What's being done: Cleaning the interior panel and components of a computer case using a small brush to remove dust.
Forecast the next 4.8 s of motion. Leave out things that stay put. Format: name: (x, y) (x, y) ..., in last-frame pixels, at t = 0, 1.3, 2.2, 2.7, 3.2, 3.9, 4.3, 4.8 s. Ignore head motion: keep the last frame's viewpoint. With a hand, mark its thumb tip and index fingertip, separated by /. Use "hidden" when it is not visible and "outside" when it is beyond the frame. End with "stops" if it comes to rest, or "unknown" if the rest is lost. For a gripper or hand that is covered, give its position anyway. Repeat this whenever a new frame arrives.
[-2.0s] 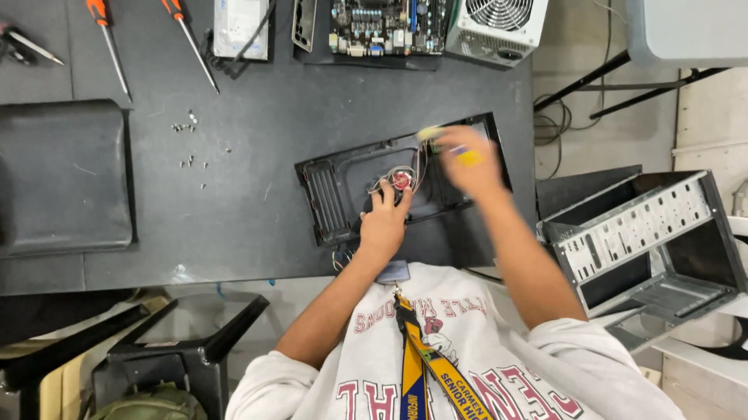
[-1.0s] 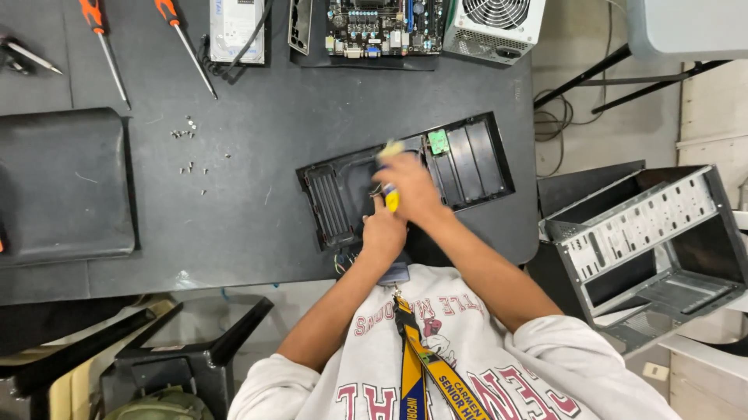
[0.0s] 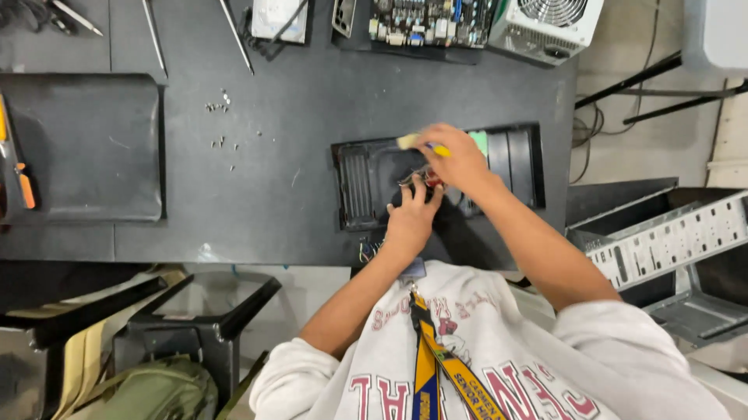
small paintbrush with blue and yellow handle: (425, 146) (358, 147) (340, 148) (346, 169) (369, 188) (346, 215) (354, 229) (369, 177)
left hand: (425, 213)/(438, 189) (429, 220)/(434, 197) (415, 227)/(430, 194) (420, 223)/(429, 199) (424, 217)/(440, 204) (439, 220)/(447, 198) (445, 213)/(446, 192) (430, 216)/(437, 200)
right hand: (423, 159)/(411, 147) (335, 149)/(337, 141) (330, 149)/(329, 151) (341, 172)/(338, 167) (363, 194)/(357, 193) (339, 227)/(344, 227) (350, 230)/(351, 227) (359, 184)/(359, 178)

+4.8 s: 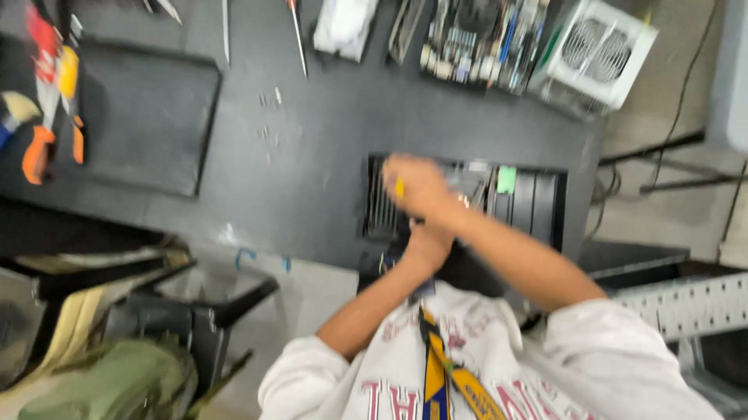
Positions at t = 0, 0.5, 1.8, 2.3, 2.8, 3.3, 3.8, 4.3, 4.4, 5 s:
small paintbrush with blue and yellow handle: (397, 186) (403, 183) (428, 154) (563, 164) (540, 197) (520, 222) (505, 211) (524, 218) (549, 201) (569, 217)
left hand: (446, 235)/(454, 222) (439, 233)/(459, 216) (439, 234)/(460, 203) (444, 231)/(459, 207) (446, 229)/(458, 205) (445, 228)/(462, 207) (447, 239)/(462, 207) (444, 242)/(457, 208) (444, 243)/(458, 209) (442, 246)/(438, 206)
right hand: (386, 189)/(388, 184) (396, 197)/(393, 192) (423, 157)/(416, 147) (550, 169)/(554, 156) (532, 196)/(544, 200) (514, 225)/(516, 224) (498, 215)/(502, 215) (517, 217)/(517, 220) (544, 205)/(540, 203) (551, 216)/(561, 221)

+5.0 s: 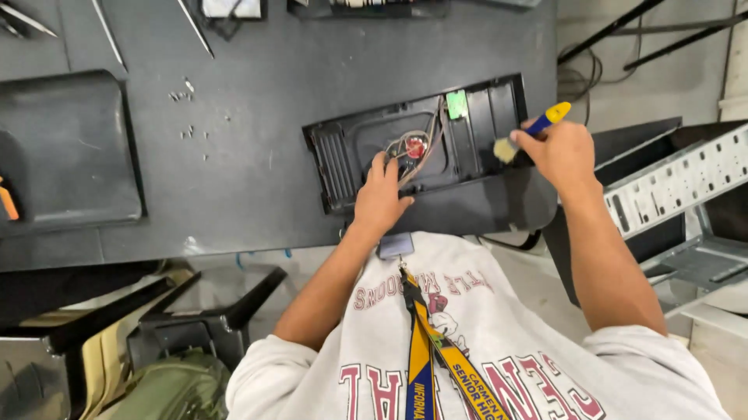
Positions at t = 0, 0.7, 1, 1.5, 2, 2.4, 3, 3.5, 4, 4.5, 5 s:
small paintbrush with blue and yellow handle: (532, 131) (400, 111) (500, 83) (534, 127) (487, 101) (476, 94) (530, 123) (489, 150) (451, 190) (403, 213) (380, 220)
black computer case front panel with wires: (418, 144) (419, 146) (416, 151) (419, 147) (417, 147) (417, 149) (428, 166) (417, 168) (384, 178) (355, 178) (349, 178)
left hand: (408, 200)/(394, 160) (411, 202)/(396, 164) (411, 204)/(396, 184) (412, 206)/(401, 185) (419, 209)/(405, 190) (421, 209)/(404, 190) (401, 221)/(398, 196) (373, 197)/(367, 169) (357, 205)/(352, 208) (308, 190)/(308, 180) (312, 160)/(313, 142)
right hand: (514, 136)/(526, 137) (392, 120)/(397, 118) (478, 83)/(480, 80) (521, 126)/(522, 123) (488, 104)/(491, 98) (485, 105)/(495, 107) (513, 120)/(524, 119) (475, 142)/(488, 154) (434, 179)/(454, 191) (387, 217)/(403, 221) (364, 222)/(367, 230)

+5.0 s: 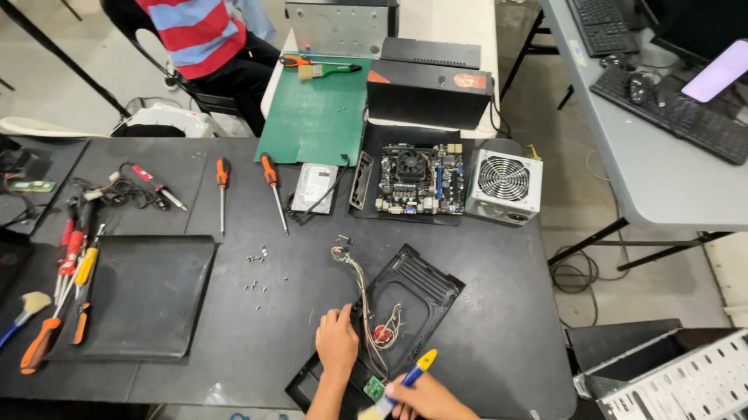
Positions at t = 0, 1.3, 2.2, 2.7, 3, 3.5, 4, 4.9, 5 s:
small paintbrush with blue and yellow handle: (402, 387) (547, 362) (446, 306) (389, 298) (391, 314) (376, 310) (385, 321) (375, 324) (374, 328)
black computer case front panel with wires: (376, 342) (432, 342) (437, 339) (443, 332) (443, 333) (440, 323) (442, 321) stops
left hand: (345, 322)/(349, 306) (363, 304)/(341, 286) (347, 316)/(342, 306) (350, 319)/(345, 309) (350, 319)/(346, 312) (342, 316)/(344, 313) (347, 313)/(349, 311) (352, 310)/(353, 308) (353, 310)/(353, 309)
right hand: (387, 388)/(389, 397) (533, 356)/(534, 354) (431, 306)/(431, 297) (381, 305)/(377, 296) (384, 321)/(380, 314) (369, 314)/(365, 306) (371, 332)/(382, 333) (366, 331)/(389, 333) (368, 337)/(388, 338)

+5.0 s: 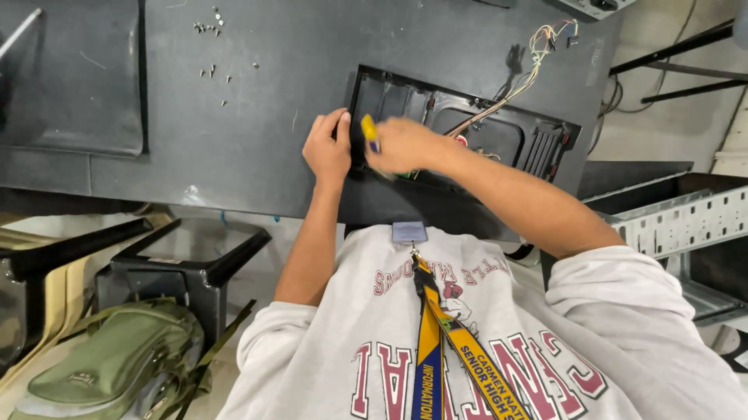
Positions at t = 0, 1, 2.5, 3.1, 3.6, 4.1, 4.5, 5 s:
small paintbrush with blue and yellow handle: (373, 139) (387, 148) (472, 174) (534, 184) (566, 148) (568, 149) (588, 134) (560, 149)
black computer case front panel with wires: (460, 135) (467, 137) (464, 148) (459, 151) (454, 121) (459, 123) (456, 125) (464, 130)
left hand: (346, 114)/(346, 113) (352, 115)/(351, 121) (354, 115)/(353, 123) (375, 132)/(351, 121) (371, 122)/(344, 117) (371, 119)/(344, 113) (369, 122)/(342, 111) (385, 117)/(353, 77)
right hand: (364, 149)/(389, 153) (381, 173)/(383, 167) (461, 187)/(456, 178) (522, 187)/(519, 179) (561, 149)/(566, 152) (551, 150)/(546, 157) (567, 134)/(563, 130) (542, 152)/(540, 143)

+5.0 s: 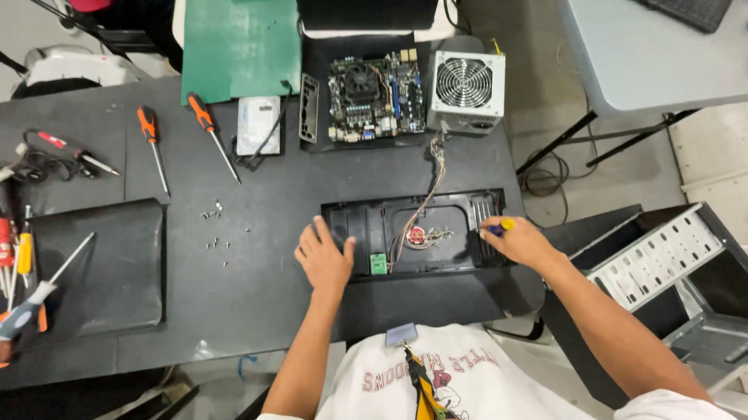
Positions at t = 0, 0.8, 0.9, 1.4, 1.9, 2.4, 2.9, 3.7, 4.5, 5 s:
small paintbrush with blue and yellow handle: (498, 229) (515, 238) (514, 236) (499, 239) (493, 243) (488, 214) (491, 233) (528, 222) (440, 221) (398, 214)
left hand: (352, 241)/(319, 220) (373, 243)/(349, 219) stops
right hand: (484, 235)/(482, 229) (488, 245)/(488, 242) (489, 244)/(489, 241) (481, 234)/(481, 241) (474, 249)/(479, 248) (472, 213)/(473, 208) (479, 232)/(479, 231) (510, 221)/(511, 214) (422, 217)/(425, 204) (394, 214)/(399, 207)

